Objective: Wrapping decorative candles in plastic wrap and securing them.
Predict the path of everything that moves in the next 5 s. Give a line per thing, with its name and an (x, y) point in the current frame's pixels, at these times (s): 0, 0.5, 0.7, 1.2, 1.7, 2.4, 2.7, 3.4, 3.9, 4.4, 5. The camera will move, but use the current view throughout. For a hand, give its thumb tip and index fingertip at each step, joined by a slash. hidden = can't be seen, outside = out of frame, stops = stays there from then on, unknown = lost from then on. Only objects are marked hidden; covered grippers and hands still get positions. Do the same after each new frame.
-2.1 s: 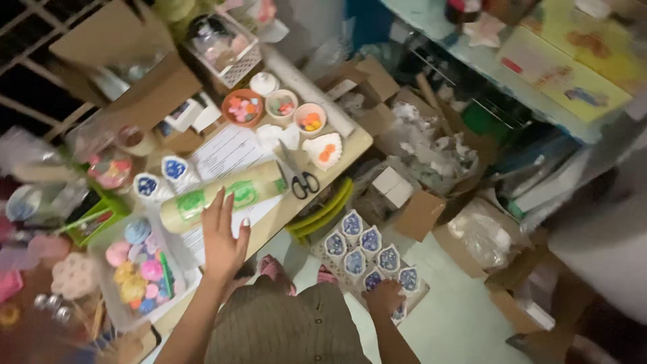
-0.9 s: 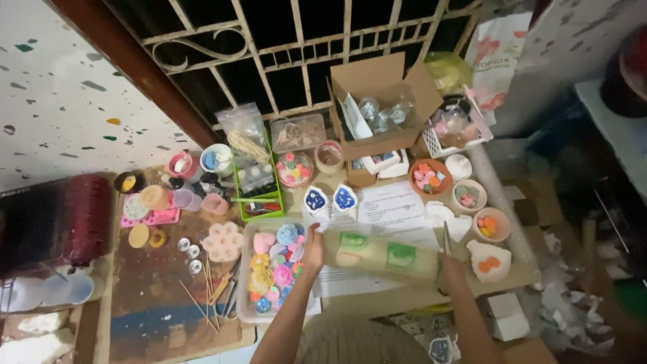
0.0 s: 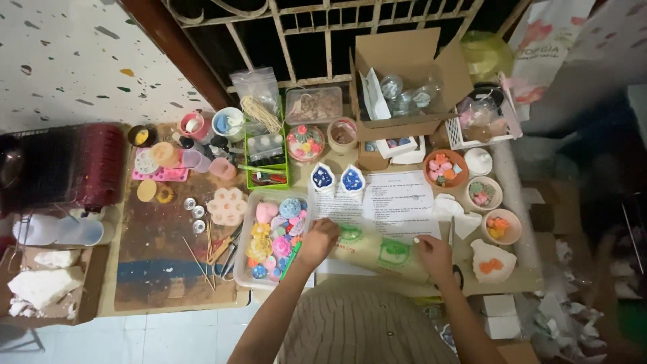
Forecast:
white shell candle with blue wax: (352, 183) (352, 183) (352, 183) (352, 183) (352, 183) (352, 183) (349, 173) (358, 211) (360, 226) (371, 202) (363, 224)
left hand: (334, 241)/(338, 232) (327, 246)/(329, 245) (325, 260)/(325, 261) (307, 277)/(307, 278) (312, 262)/(313, 263) (327, 252)/(330, 248) (329, 255)/(330, 249) (353, 230)/(354, 230) (347, 231)/(348, 231) (339, 231)/(341, 227) (343, 201)/(343, 202)
right hand: (417, 240)/(419, 237) (429, 263)/(427, 260) (438, 278)/(434, 274) (463, 301)/(460, 295) (455, 245)/(446, 245) (352, 200)/(374, 184) (338, 189)/(361, 169) (352, 233)/(370, 200) (374, 227)/(369, 216) (384, 210)/(384, 191) (375, 233)/(369, 210)

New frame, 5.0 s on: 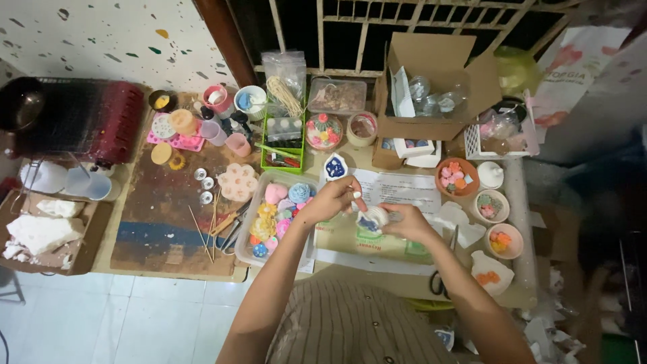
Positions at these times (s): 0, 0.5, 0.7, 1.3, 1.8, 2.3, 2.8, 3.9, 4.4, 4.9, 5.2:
white shell candle with blue wax: (372, 220) (368, 233) (369, 236) (368, 239) (370, 233) (372, 235) (373, 233) (372, 236) (373, 237) (374, 235) (377, 241)
left hand: (359, 193)/(359, 195) (368, 175)/(367, 178) (371, 181)/(374, 181) (370, 236)/(373, 235) (370, 230)/(370, 224) (374, 215)/(373, 219) (373, 213)/(373, 216) (371, 221)/(381, 217) (371, 224)/(381, 221) (372, 221)/(379, 220) (379, 230)/(386, 226)
right hand: (383, 231)/(380, 207) (379, 242)/(376, 216) (380, 244)/(379, 222) (380, 242)/(378, 218) (380, 237)/(377, 224) (388, 236)/(384, 223) (428, 250)/(428, 244) (392, 221)/(383, 221) (390, 217)/(385, 221) (391, 227)/(389, 222) (397, 217)/(397, 216)

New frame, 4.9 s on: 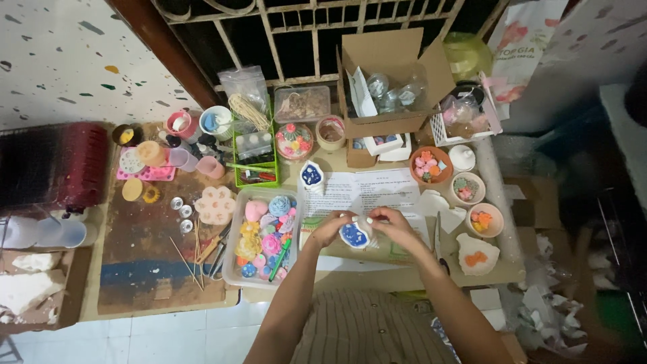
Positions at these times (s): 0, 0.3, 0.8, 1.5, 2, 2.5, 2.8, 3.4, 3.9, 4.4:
white shell candle with blue wax: (356, 234) (358, 239) (358, 238) (353, 224) (354, 222) (354, 217) (352, 211) (350, 209) (351, 206) (343, 197)
black-handled scissors: (438, 249) (438, 249) (438, 249) (436, 256) (458, 272) (432, 252) (434, 255) (415, 249) (393, 254) (382, 251)
left hand: (351, 220)/(358, 218) (358, 228)/(365, 223) (356, 228)/(366, 213) (349, 204)/(355, 212) (354, 202)/(359, 211) (353, 197)/(359, 206) (348, 192)/(355, 202) (345, 190)/(354, 199) (344, 187)/(356, 196) (332, 181)/(345, 187)
right hand: (370, 223)/(368, 218) (375, 212)/(375, 211) (366, 220)/(363, 220) (424, 275)/(437, 273) (468, 291)/(480, 276) (447, 269)/(454, 253) (446, 272)/(450, 247) (429, 269)/(433, 245) (403, 267)/(410, 249) (394, 267)/(403, 245)

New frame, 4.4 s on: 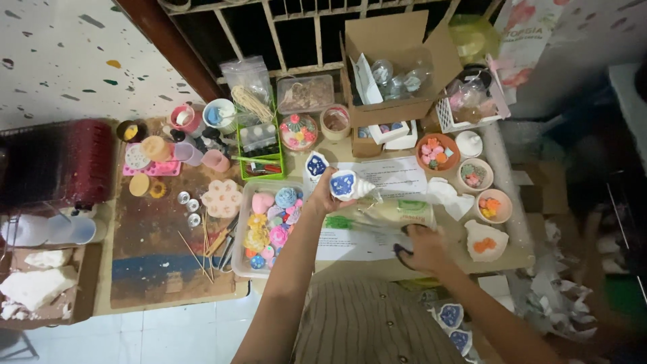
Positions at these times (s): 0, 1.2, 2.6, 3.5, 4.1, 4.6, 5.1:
white shell candle with blue wax: (349, 185) (362, 161) (357, 198) (359, 205) (358, 202) (362, 207) (364, 219)
black-handled scissors: (389, 237) (437, 233) (451, 241) stops
left hand: (337, 169)/(351, 175) (338, 152)/(361, 150) (330, 197)/(361, 168) (324, 182)/(370, 171) (324, 182)/(368, 177) (336, 208)/(368, 182) (326, 209)/(379, 192)
right hand: (401, 253)/(409, 231) (431, 250)/(446, 246) (396, 186)/(388, 184) (391, 193)/(379, 180) (390, 221)/(398, 218) (413, 204)/(405, 209) (405, 191)/(402, 194)

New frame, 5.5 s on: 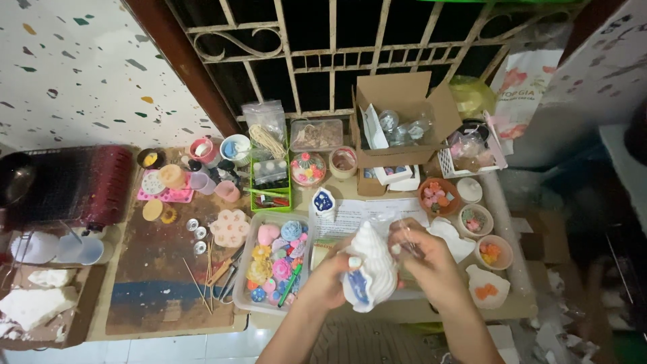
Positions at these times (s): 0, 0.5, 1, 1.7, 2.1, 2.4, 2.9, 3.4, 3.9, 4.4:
white shell candle with blue wax: (369, 269) (367, 272) (373, 279) (391, 310) (395, 333) (390, 302) (374, 239) (412, 286) outside outside
left hand: (356, 264)/(382, 236) (355, 284)/(372, 240) (358, 304)/(375, 232) (387, 355)/(400, 253) outside/(406, 301) (393, 334)/(412, 276) (366, 221)/(383, 216) (438, 241)/(437, 277) (509, 354)/outside outside
right hand: (399, 257)/(392, 248) (396, 243)/(402, 257) (396, 256)/(385, 236) (435, 311)/(437, 301) (422, 278)/(425, 271) (405, 263)/(404, 261) (395, 263)/(398, 256) (428, 321)/(441, 256) outside outside

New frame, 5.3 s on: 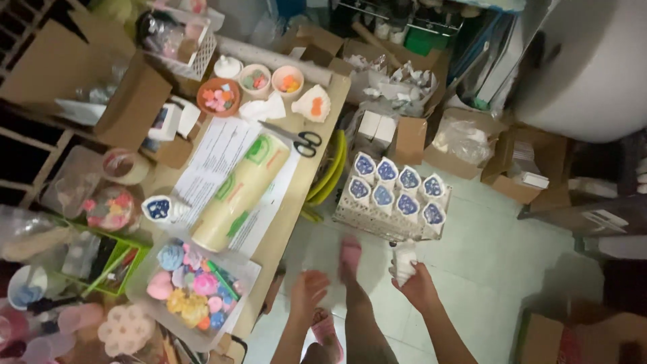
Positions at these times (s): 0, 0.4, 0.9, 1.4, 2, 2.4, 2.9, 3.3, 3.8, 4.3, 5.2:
roll of plastic wrap: (241, 191) (241, 191) (241, 191) (241, 191) (241, 191) (241, 191) (198, 209) (208, 199) (214, 199) (208, 197) (215, 195)
white shell candle with blue wax: (403, 262) (390, 248) (367, 215) (363, 220) hidden hidden hidden hidden hidden hidden hidden
left hand: (305, 274)/(319, 273) (324, 290)/(334, 288) (329, 255)/(335, 254) (328, 261)/(332, 259) (291, 227)/(298, 234) (200, 239)/(201, 236) (167, 253)/(155, 244) (193, 240)/(182, 231) (202, 226)/(187, 216) (208, 219)/(203, 215) (209, 212)/(204, 202)
right hand: (414, 262)/(401, 255) (384, 256)/(398, 244) (366, 225)/(369, 214) (362, 229)/(368, 217) (301, 203)/(303, 214) (228, 175)/(228, 174) (236, 175)/(225, 172) (229, 168)/(229, 167) (246, 165)/(233, 163) (245, 160)/(239, 159) (258, 153)/(255, 151)

